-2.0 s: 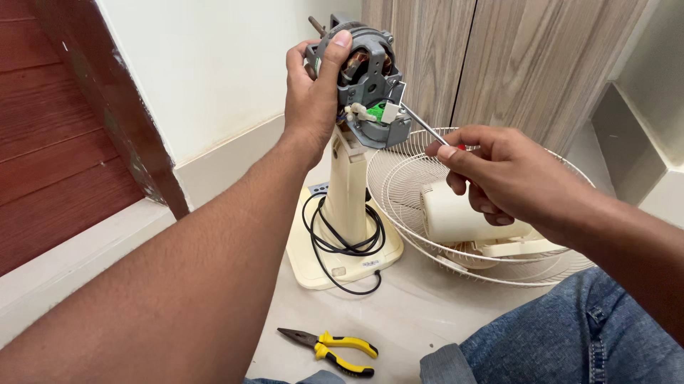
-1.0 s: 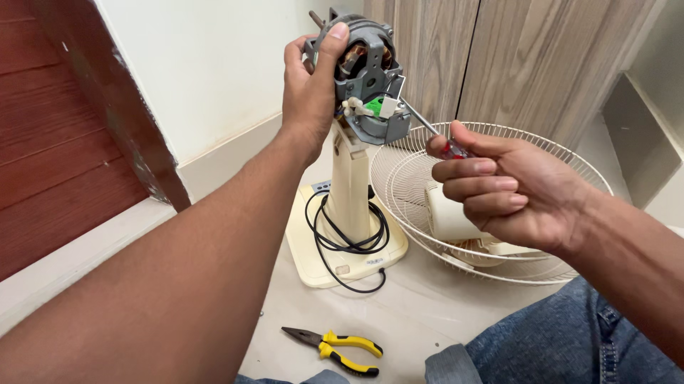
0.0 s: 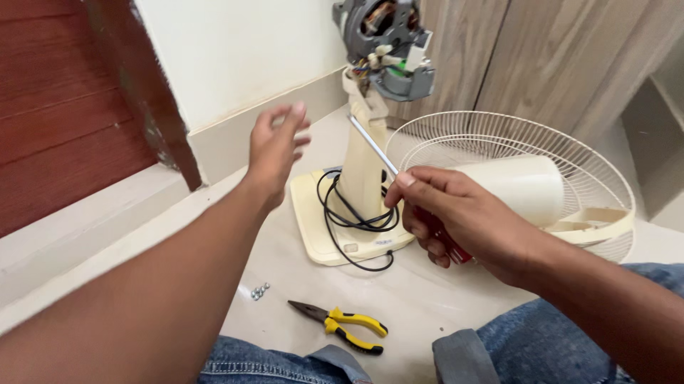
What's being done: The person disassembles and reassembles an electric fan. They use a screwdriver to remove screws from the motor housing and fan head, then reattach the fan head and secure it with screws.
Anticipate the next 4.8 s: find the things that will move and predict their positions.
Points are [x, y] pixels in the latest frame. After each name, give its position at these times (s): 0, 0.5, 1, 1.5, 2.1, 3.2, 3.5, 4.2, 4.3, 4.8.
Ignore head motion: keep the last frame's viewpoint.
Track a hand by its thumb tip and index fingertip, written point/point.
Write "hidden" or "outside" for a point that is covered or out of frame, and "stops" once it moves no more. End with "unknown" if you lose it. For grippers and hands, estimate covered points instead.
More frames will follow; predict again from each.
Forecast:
red-handled screwdriver: [411, 192] [357, 254] [351, 268] [357, 273] [357, 276] [354, 268] [350, 265] [347, 267] [347, 267] [353, 264]
small silver screw: hidden hidden hidden hidden [256, 305] [279, 235] [289, 239] [290, 239] stops
left hand: [300, 110]/[292, 111] [245, 254]/[246, 251] [244, 319]/[242, 306] [252, 316]/[246, 306] [251, 313]/[248, 306] [272, 234]/[279, 236] [282, 237]/[289, 240] [283, 236]/[291, 240] [285, 237]/[293, 240] [290, 237]/[296, 238]
right hand: [401, 174]/[392, 210] [350, 258]/[360, 278] [343, 274]/[358, 289] [344, 276]/[358, 292] [346, 280]/[361, 295] [351, 272]/[347, 262] [347, 271]/[343, 260] [345, 264]/[342, 265] [346, 268]/[343, 263] [345, 273]/[351, 262]

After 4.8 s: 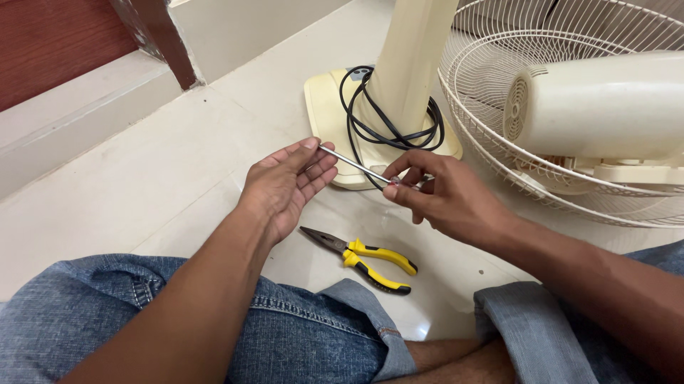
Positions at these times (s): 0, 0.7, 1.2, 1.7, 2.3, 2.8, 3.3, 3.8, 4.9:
red-handled screwdriver: [391, 182] [391, 185] [418, 203] [569, 93] outside outside [597, 3] [475, 138] [381, 198]
small silver screw: [318, 146] [323, 145] [342, 128] outside outside outside hidden hidden hidden
left hand: [312, 141]/[319, 144] [317, 140]/[327, 145] [373, 154]/[382, 161] outside outside outside outside [349, 61]/[366, 91] [263, 253]/[231, 262]
right hand: [383, 191]/[387, 179] [392, 183]/[395, 190] [427, 174]/[405, 200] [633, 139]/[562, 87] outside outside [640, 53]/[586, 9] [496, 188]/[472, 139] [379, 209]/[380, 216]

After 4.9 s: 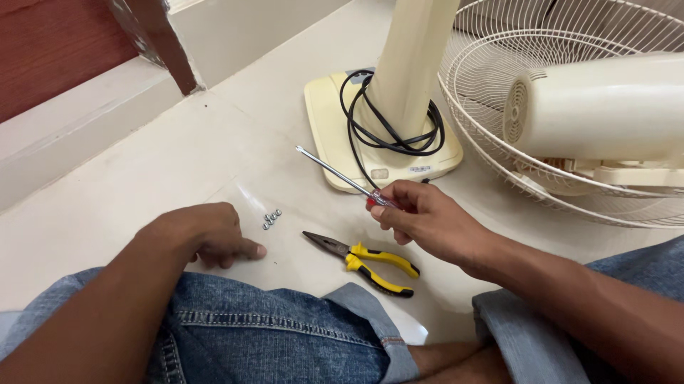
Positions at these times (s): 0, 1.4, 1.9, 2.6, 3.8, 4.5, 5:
red-handled screwdriver: [375, 199] [394, 171] [396, 174] [397, 195] [557, 158] [577, 145] [562, 91]
small silver screw: hidden [324, 158] [328, 164] [325, 166] outside outside outside
left hand: [259, 256]/[228, 265] [319, 165]/[320, 164] [324, 171]/[323, 169] [321, 164]/[325, 167] outside outside outside
right hand: [373, 211]/[374, 217] [393, 171]/[418, 186] [395, 174]/[425, 185] [391, 181]/[425, 227] [588, 118]/[524, 179] [605, 110]/[533, 151] [584, 59]/[518, 112]

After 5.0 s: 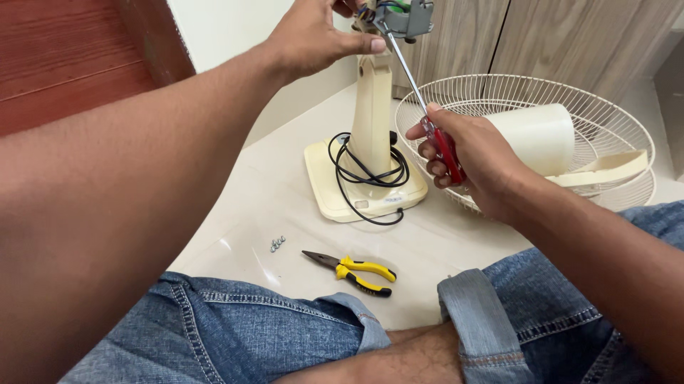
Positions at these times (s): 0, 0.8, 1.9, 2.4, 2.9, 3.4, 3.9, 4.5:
red-handled screwdriver: [430, 125] [416, 89] [419, 70] [420, 64] [423, 72] [422, 50] [424, 46] [415, 40]
small silver screw: [383, 25] [379, 8] [379, 10] [376, 5] [377, 6] [378, 8] [377, 11] hidden
gray metal fan motor: [395, 11] [391, 0] [393, 3] outside outside [395, 5] outside outside
left hand: [382, 50]/[365, 16] [385, 39]/[357, 18] [379, 34]/[358, 14] [371, 16]/[359, 6] [375, 14]/outside [369, 21]/[353, 1] [402, 21]/[419, 32] [397, 11]/[411, 38]
right hand: [433, 107]/[412, 139] [423, 67]/[398, 109] [424, 51]/[404, 77] [422, 48]/[416, 62] [420, 58]/[416, 64] [429, 30]/[412, 53] [448, 37]/[412, 53] [425, 32]/[422, 63]

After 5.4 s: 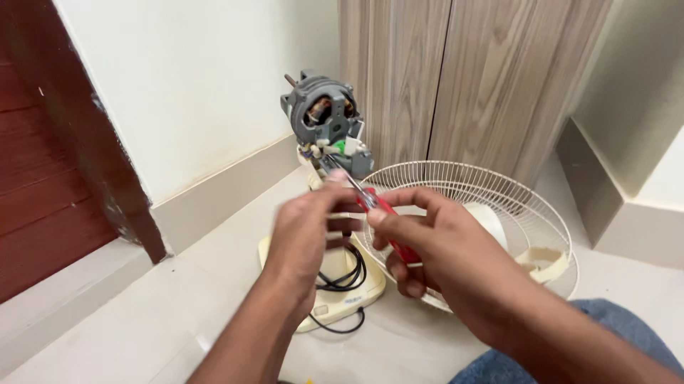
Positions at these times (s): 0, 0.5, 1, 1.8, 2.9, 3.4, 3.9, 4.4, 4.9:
red-handled screwdriver: [370, 199] [371, 203] [380, 206] [387, 213] [391, 221] [392, 218] [386, 218] [386, 217] [390, 221]
gray metal fan motor: [326, 119] [338, 120] [339, 118] [343, 117] [340, 122] stops
left hand: [334, 183]/[356, 206] [321, 74]/[327, 71] [310, 76]/[322, 73] [302, 80]/[324, 67] [301, 85]/[324, 69] stops
right hand: [375, 214]/[372, 211] [373, 217]/[383, 206] [409, 207]/[384, 234] [416, 206]/[400, 239] [414, 214]/[395, 236] [407, 213]/[394, 235] [397, 214]/[386, 238] [395, 211]/[388, 231] [411, 213]/[395, 239]

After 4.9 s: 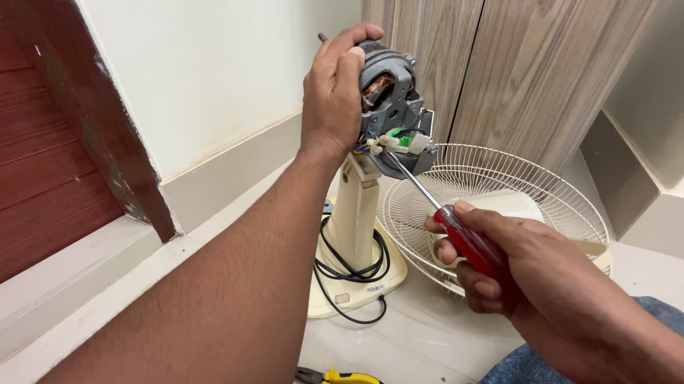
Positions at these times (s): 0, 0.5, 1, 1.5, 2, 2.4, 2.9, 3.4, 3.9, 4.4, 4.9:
red-handled screwdriver: [446, 217] [446, 218] [443, 218] [444, 220] [444, 213] [439, 210] [443, 216] [434, 205] [434, 206] [439, 204] [434, 209]
right hand: [474, 210]/[449, 237] [469, 207]/[449, 236] [456, 217]/[447, 245] [463, 202]/[439, 231] [457, 193]/[427, 234] [435, 200]/[444, 228] [453, 197]/[444, 226] [449, 187]/[435, 217] [455, 196]/[433, 207] [436, 198]/[431, 230] [448, 193]/[423, 220]

